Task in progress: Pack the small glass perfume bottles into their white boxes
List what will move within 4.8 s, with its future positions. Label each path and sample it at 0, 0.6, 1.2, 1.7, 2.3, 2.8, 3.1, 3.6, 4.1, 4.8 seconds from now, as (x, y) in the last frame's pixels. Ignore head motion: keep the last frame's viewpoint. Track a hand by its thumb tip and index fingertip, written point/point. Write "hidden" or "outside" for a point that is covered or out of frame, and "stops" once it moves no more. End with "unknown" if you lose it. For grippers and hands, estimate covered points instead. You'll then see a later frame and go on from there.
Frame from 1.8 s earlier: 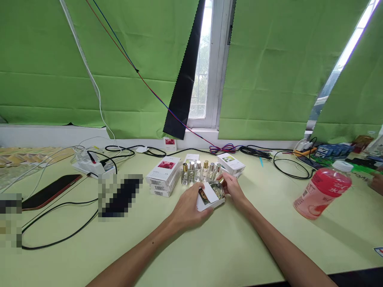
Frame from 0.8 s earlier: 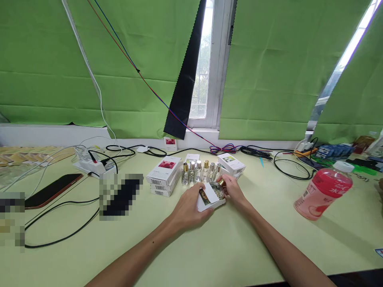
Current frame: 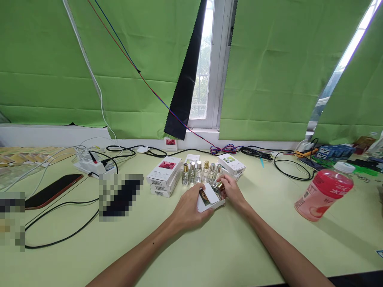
right hand: (220, 180)/(218, 182) (219, 179)/(218, 183) (219, 179)/(218, 183) (219, 181)/(217, 183) (218, 182)/(216, 183) (217, 182)/(216, 183) (215, 182)/(215, 183) (213, 182)/(215, 184) (211, 183)/(214, 186) (209, 183)/(216, 188)

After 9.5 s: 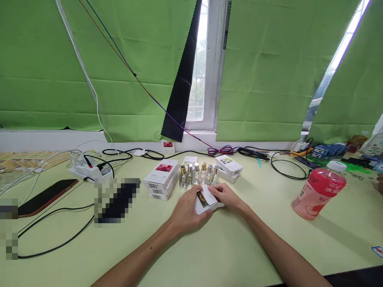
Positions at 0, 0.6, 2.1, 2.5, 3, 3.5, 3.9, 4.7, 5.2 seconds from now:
white perfume box with dark picture: (208, 200) (208, 199) (204, 197) (201, 199) stops
small glass perfume bottle with gold cap: hidden hidden (208, 191) (203, 192) (202, 191) stops
left hand: (208, 210)/(205, 195) (209, 210)/(203, 193) (210, 206)/(197, 187) (206, 201)/(195, 184) (202, 195)/(196, 181) (196, 191)/(195, 181) (200, 194)/(196, 181) stops
right hand: (207, 187)/(214, 199) (210, 181)/(214, 186) (213, 181)/(211, 176) (212, 181)/(207, 177) (213, 181)/(206, 179) (213, 182)/(206, 177) (212, 183)/(206, 177) (212, 187)/(204, 181) (211, 188)/(202, 183)

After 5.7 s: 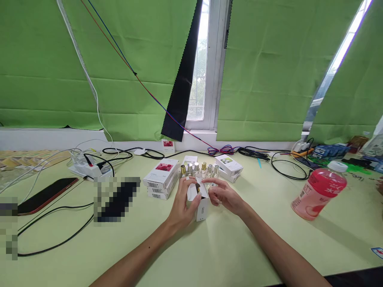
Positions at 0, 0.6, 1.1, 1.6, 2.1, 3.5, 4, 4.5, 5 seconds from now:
left hand: (198, 193)/(198, 185) (200, 192)/(198, 185) (200, 193)/(200, 187) (200, 193)/(200, 187) (201, 192)/(201, 189) (202, 195)/(199, 189) (199, 194)/(199, 189) (199, 193)/(199, 178) (199, 191)/(194, 173)

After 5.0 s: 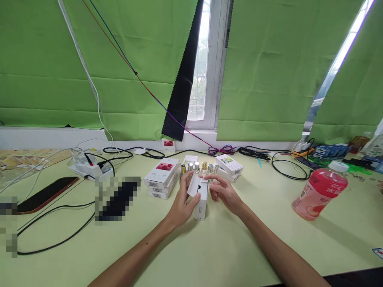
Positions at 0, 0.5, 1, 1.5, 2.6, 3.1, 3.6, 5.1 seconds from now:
left hand: (199, 190)/(194, 173) (200, 190)/(198, 178) (201, 190)/(205, 181) (197, 190)/(206, 184) (205, 199)/(208, 183) (203, 194)/(207, 184) stops
right hand: (210, 185)/(204, 180) (209, 184)/(204, 180) (211, 181)/(207, 180) (212, 182)/(213, 181) stops

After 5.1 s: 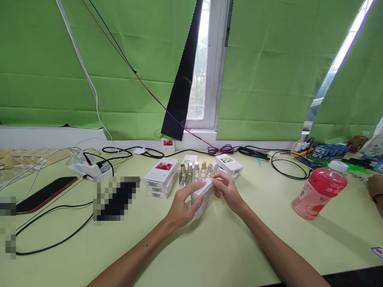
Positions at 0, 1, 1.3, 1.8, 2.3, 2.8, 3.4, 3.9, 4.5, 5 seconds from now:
left hand: (203, 194)/(208, 184) (202, 195)/(207, 184) (203, 197)/(208, 186) (200, 191)/(208, 185) (201, 191)/(206, 183) (203, 196)/(208, 185) (202, 202)/(209, 185) (205, 203)/(209, 185) stops
right hand: (212, 180)/(212, 182) (212, 179)/(213, 180) (211, 181)/(213, 181) (211, 181)/(213, 181) (210, 181)/(213, 181) (211, 180)/(211, 179) (213, 178)/(206, 175) (215, 177)/(207, 174) (211, 181)/(207, 176) (213, 179)/(208, 177)

